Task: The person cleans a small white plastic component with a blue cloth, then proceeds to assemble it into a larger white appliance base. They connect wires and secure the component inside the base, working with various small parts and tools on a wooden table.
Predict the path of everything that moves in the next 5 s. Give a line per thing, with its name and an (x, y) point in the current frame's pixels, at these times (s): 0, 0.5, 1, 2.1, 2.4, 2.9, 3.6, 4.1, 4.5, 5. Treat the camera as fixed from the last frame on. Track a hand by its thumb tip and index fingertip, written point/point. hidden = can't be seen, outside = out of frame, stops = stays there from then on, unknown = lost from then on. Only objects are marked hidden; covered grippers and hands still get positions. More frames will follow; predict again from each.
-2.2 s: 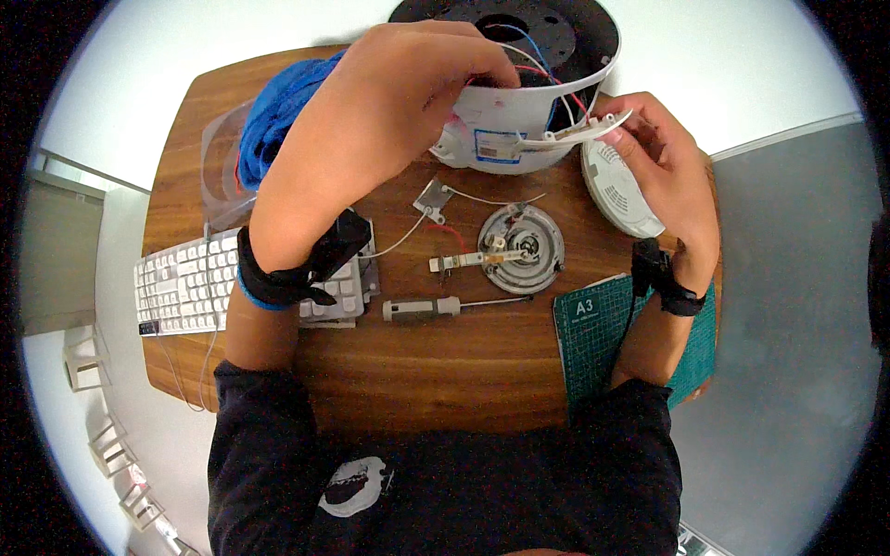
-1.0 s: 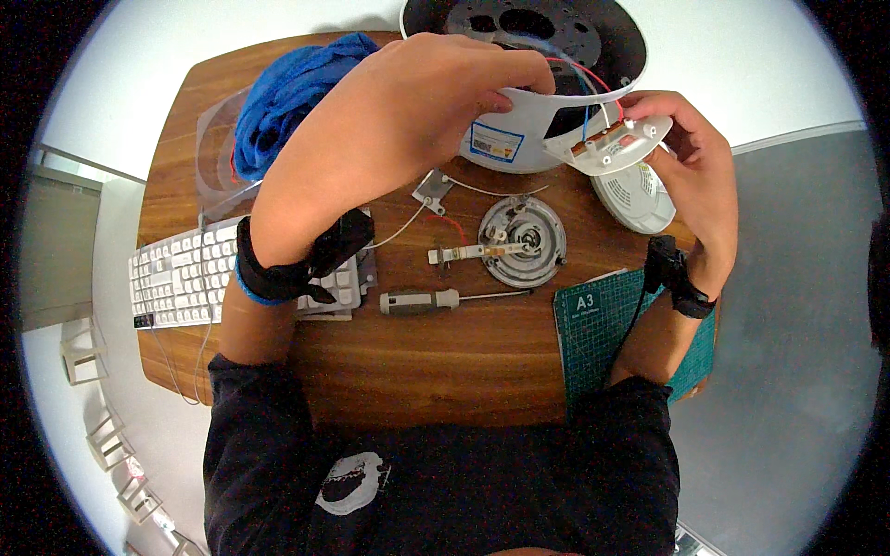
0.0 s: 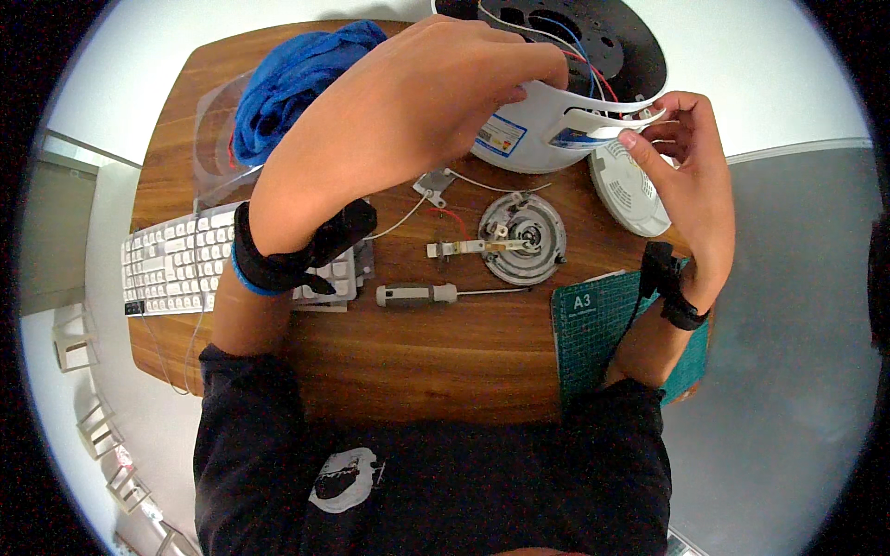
white rice cooker housing: (553, 83) (552, 83) (553, 84) (561, 88) (558, 93) (569, 103) (571, 108) (568, 114) (572, 118) (578, 119)
white control panel with wires: (606, 128) (603, 124) (582, 108) (572, 110) (561, 114) (544, 106) (531, 109) (493, 100) (487, 91) (496, 89)
left hand: (507, 97)/(550, 74) (547, 132)/(570, 84) (537, 88)/(543, 54) (534, 101)/(531, 47) (529, 104)/(525, 46) (526, 130)/(565, 62) (521, 127)/(557, 72) (490, 124)/(510, 72) (471, 114)/(498, 66) (497, 123)/(521, 64)
right hand: (620, 136)/(653, 105) (611, 134)/(627, 72) (620, 126)/(632, 80) (615, 126)/(630, 99) (602, 140)/(622, 89) (579, 145)/(594, 93) (556, 153)/(587, 111) (559, 155)/(564, 108) (554, 152)/(549, 99) (549, 149)/(547, 96)

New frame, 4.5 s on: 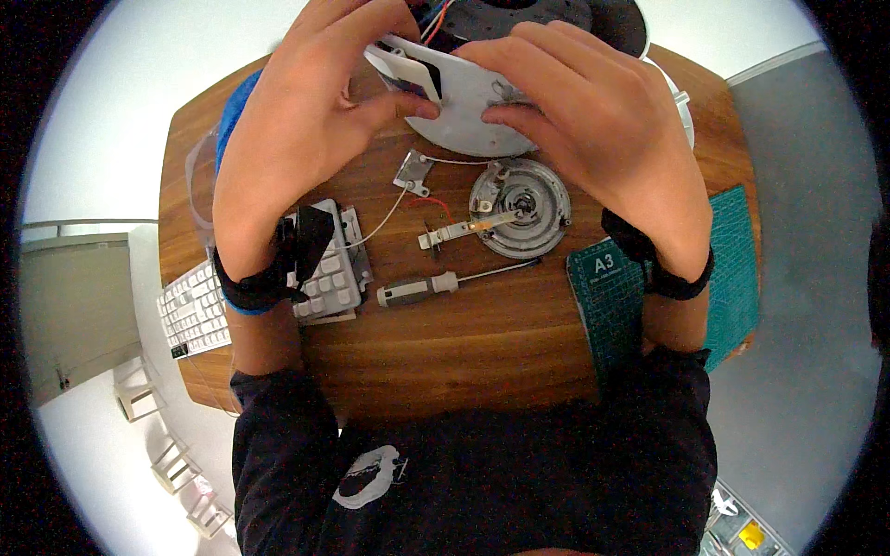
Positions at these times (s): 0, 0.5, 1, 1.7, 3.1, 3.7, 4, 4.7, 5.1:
white control panel with wires: (405, 72) (401, 70) (406, 73) (404, 73) (416, 84) (415, 75) (414, 73) (419, 63) (429, 45)
round metal heating plate with lever: (520, 208) (520, 208) (520, 208) (520, 208) (520, 208) (520, 208) (520, 208) (505, 225) (506, 206)
left hand: (402, 100)/(401, 45) (422, 102)/(412, 35) (427, 97)/(412, 37) (404, 95)/(407, 35) (404, 107)/(413, 43) (439, 104)/(407, 13) (419, 93)/(393, 13) (418, 76)/(411, 3) (399, 68)/(412, 4)
right hand: (504, 109)/(467, 56) (498, 108)/(462, 54) (496, 116)/(468, 60) (498, 116)/(479, 73) (461, 122)/(506, 105) (459, 123)/(494, 96) (470, 120)/(483, 79) (501, 248)/(467, 222) (510, 237)/(480, 231)

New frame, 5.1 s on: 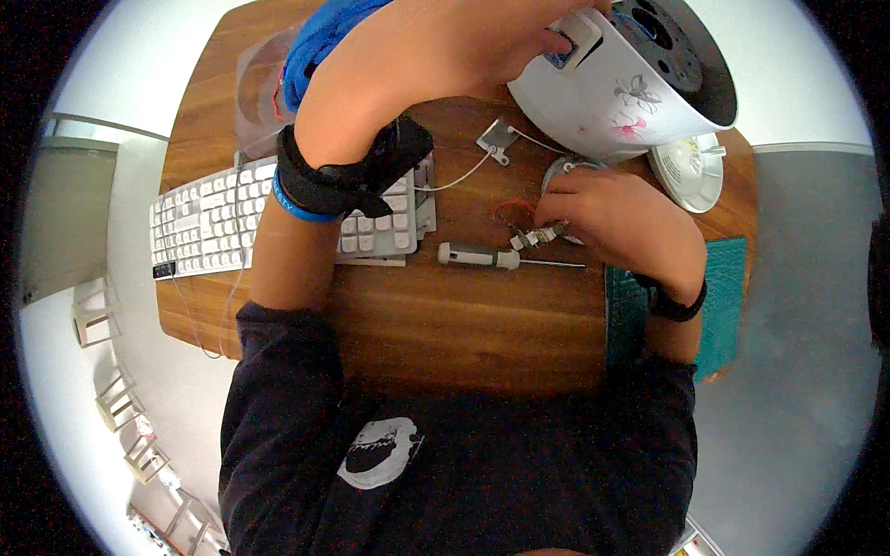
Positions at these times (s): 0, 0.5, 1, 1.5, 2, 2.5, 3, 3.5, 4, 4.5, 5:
white rice cooker housing: (619, 76) (625, 72) (631, 61) (620, 53) stops
white control panel with wires: (570, 39) (580, 45) (593, 27) (492, 84) stops
blue cloth: (323, 39) (323, 39) (323, 39) (323, 39) (365, 39) (354, 46) (404, 59) stops
left hand: (562, 48)/(606, 9) (558, 47)/outside (562, 42)/outside (336, 75)/(343, 21) (325, 41)/(322, 13) (310, 16)/outside (305, 30)/(327, 13) (276, 107)/(297, 73) (303, 109)/(328, 83) (316, 98)/(336, 72) (309, 104)/(327, 76)
right hand: (570, 225)/(544, 212) (546, 253)/(532, 226) (540, 249)/(531, 221) (546, 245)/(534, 213) (549, 237)/(546, 210) (550, 235)/(548, 207) (554, 234)/(549, 205) (554, 234)/(553, 203) (560, 233)/(549, 201) (558, 236)/(557, 207) (559, 235)/(555, 207)

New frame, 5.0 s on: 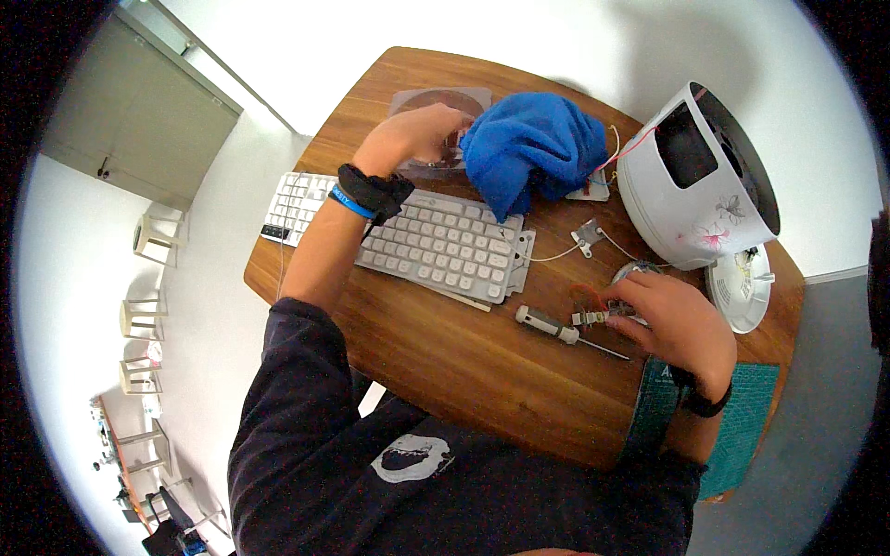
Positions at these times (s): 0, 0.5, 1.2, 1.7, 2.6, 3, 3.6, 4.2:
small screw: hidden hidden hidden hidden hidden hidden (568, 191) (645, 229)
left hand: (446, 157)/(467, 139) (448, 166)/(457, 155) (437, 155)/(449, 148) (451, 168)/(468, 155) (455, 165)/(467, 155) (433, 145)/(450, 140) (556, 197)/(560, 182) (631, 227)/(643, 188)

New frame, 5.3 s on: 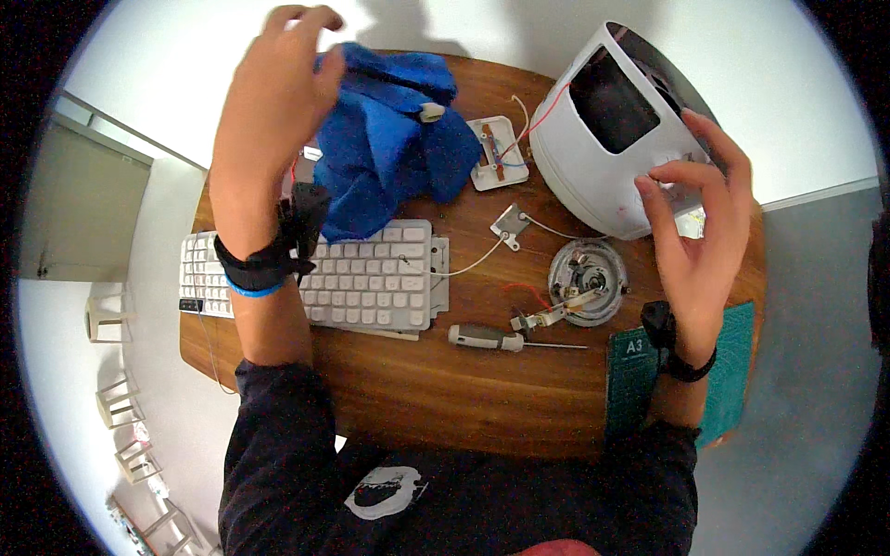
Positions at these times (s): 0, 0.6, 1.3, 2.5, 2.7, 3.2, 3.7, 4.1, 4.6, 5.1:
white control panel with wires: (496, 152) (496, 152) (503, 162) (565, 131) (580, 144) (589, 120) (582, 109) (578, 110) (580, 128) (572, 129)
blue cloth: (389, 136) (381, 110) (392, 94) stops
small screw: hidden hidden hidden (627, 214) (619, 219) (611, 221) (611, 227) (609, 226) (604, 231) (600, 231)
left hand: (333, 47)/(338, 23) (447, 207)/(482, 180) (467, 171)/(497, 140) (488, 112)/(524, 96) (505, 121)/(549, 94) (515, 109)/(541, 81) (538, 115)/(556, 99) (519, 140)/(547, 106) (564, 173)/(562, 102) (558, 179)/(551, 87)
right hand: (644, 182)/(664, 171) (646, 192)/(665, 188) (635, 201)/(656, 192) (624, 218)/(646, 209) (616, 226)/(640, 214) (615, 226)/(641, 216) (609, 234)/(633, 222) (611, 232)/(633, 220) (606, 238)/(627, 224) (600, 237)/(622, 226)

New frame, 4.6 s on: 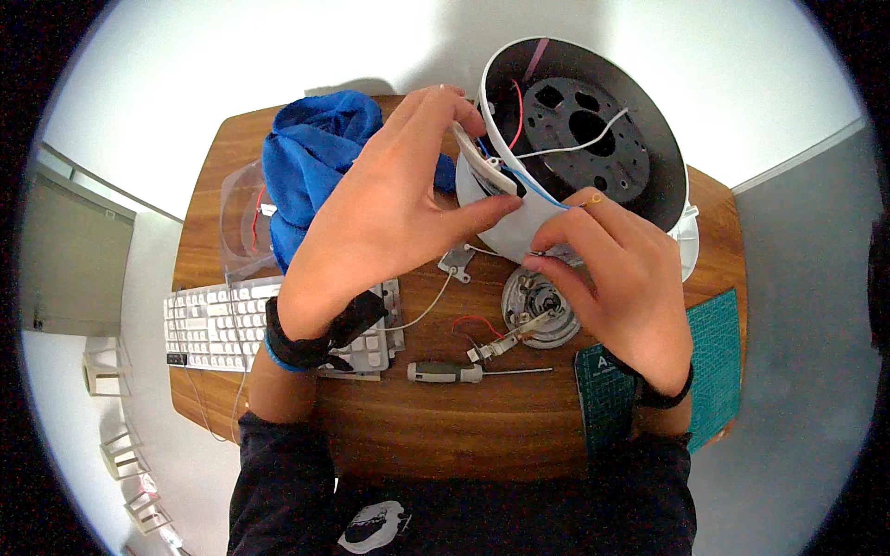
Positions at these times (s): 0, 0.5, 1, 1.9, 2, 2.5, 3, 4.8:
left hand: (491, 202)/(476, 131) (486, 209)/(463, 119) (473, 213)/(466, 116) (482, 209)/(491, 100) (476, 207)/(496, 112) (486, 218)/(491, 130) (491, 220)/(491, 145) (501, 216)/(498, 130)
right hand: (541, 261)/(557, 244) (535, 261)/(552, 247) (541, 261)/(557, 245) (530, 279)/(544, 258) (532, 275)/(544, 254) (566, 236)/(570, 219) (573, 213)/(569, 190) (511, 139)/(523, 155)

